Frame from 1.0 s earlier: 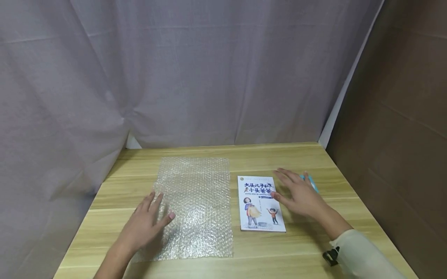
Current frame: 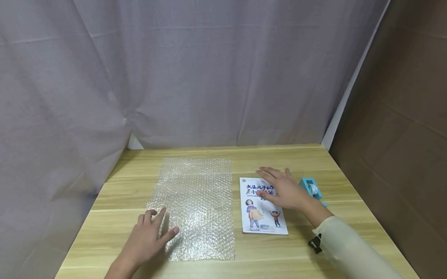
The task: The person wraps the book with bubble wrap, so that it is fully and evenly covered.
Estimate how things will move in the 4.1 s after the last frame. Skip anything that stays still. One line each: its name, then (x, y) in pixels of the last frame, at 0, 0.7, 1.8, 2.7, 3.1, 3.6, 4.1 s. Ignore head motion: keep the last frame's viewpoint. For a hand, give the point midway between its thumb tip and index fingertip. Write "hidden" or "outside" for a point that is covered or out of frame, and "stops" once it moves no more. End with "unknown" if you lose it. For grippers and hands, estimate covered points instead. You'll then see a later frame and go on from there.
left hand: (180, 217) (181, 224) (179, 229) (180, 234) stops
right hand: (263, 181) (255, 180) (239, 180) (234, 182) stops

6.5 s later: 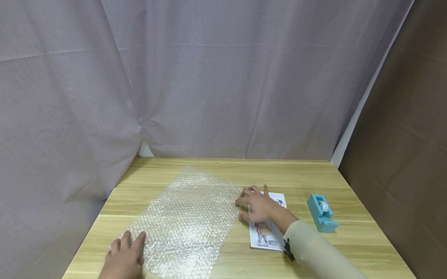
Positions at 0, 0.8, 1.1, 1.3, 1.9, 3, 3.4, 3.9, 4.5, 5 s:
left hand: (152, 244) (151, 244) (150, 244) (150, 244) (150, 244) (147, 243) (147, 242) (150, 236) (166, 218) (174, 214)
right hand: (243, 209) (245, 208) (246, 208) (246, 208) (247, 208) (249, 207) (250, 207) (253, 205) (269, 200) (283, 202)

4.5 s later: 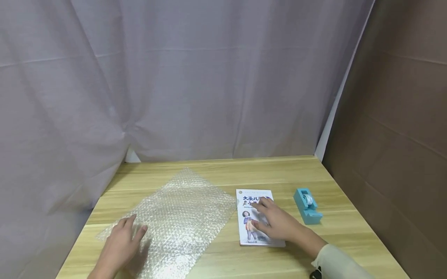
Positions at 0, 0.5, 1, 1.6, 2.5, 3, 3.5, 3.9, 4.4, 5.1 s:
left hand: (149, 219) (156, 215) (169, 213) (180, 212) (194, 209) (201, 208) (211, 207) (218, 207) (225, 208) (234, 212)
right hand: (258, 212) (274, 217) (283, 227) (283, 229) (285, 232) stops

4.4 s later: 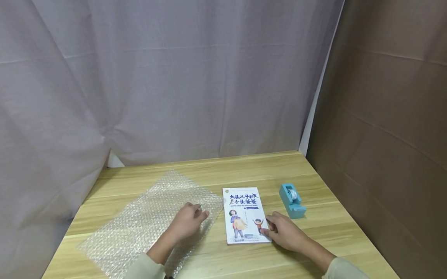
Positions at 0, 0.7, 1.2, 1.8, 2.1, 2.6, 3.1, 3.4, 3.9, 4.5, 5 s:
white illustrated children's book: (244, 215) (244, 215) (244, 215) (244, 215) (244, 215) (242, 214) (243, 214) (243, 214) (246, 213) (249, 211) (248, 203)
left hand: (212, 208) (221, 212) (223, 216) (228, 217) (231, 217) (234, 218) (235, 219) (233, 220) (235, 208) (240, 206) (241, 203)
right hand: (272, 230) (271, 230) (271, 230) (270, 230) (270, 230) (268, 229) (270, 231) (270, 231) (271, 231) (269, 228) (268, 218)

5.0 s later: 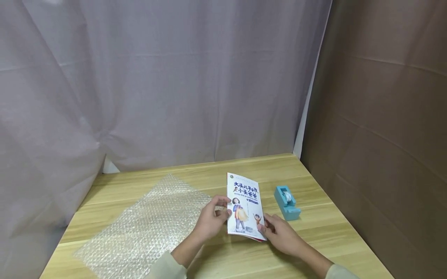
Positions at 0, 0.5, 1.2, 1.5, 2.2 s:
white illustrated children's book: (245, 206) (242, 204) (241, 204) (236, 206) (227, 207)
left hand: (238, 207) (235, 203) (230, 201) (225, 202) (214, 205)
right hand: (266, 221) (267, 213) (267, 211) (264, 212) (256, 214)

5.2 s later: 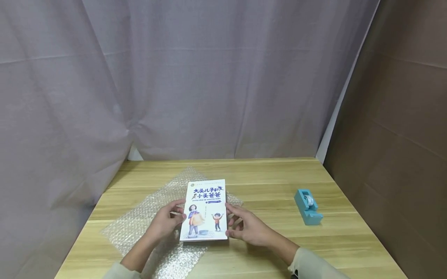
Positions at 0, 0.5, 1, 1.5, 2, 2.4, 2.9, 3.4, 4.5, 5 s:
white illustrated children's book: (205, 209) (200, 209) (194, 210) (189, 211) (185, 213) (184, 213) stops
left hand: (193, 208) (189, 208) (183, 209) (177, 210) (174, 211) (173, 211) (172, 211) (173, 212) (173, 214) (175, 208)
right hand: (233, 216) (228, 216) (222, 216) (215, 217) (212, 219) (211, 219) (209, 221) (209, 221) (205, 226) (205, 226)

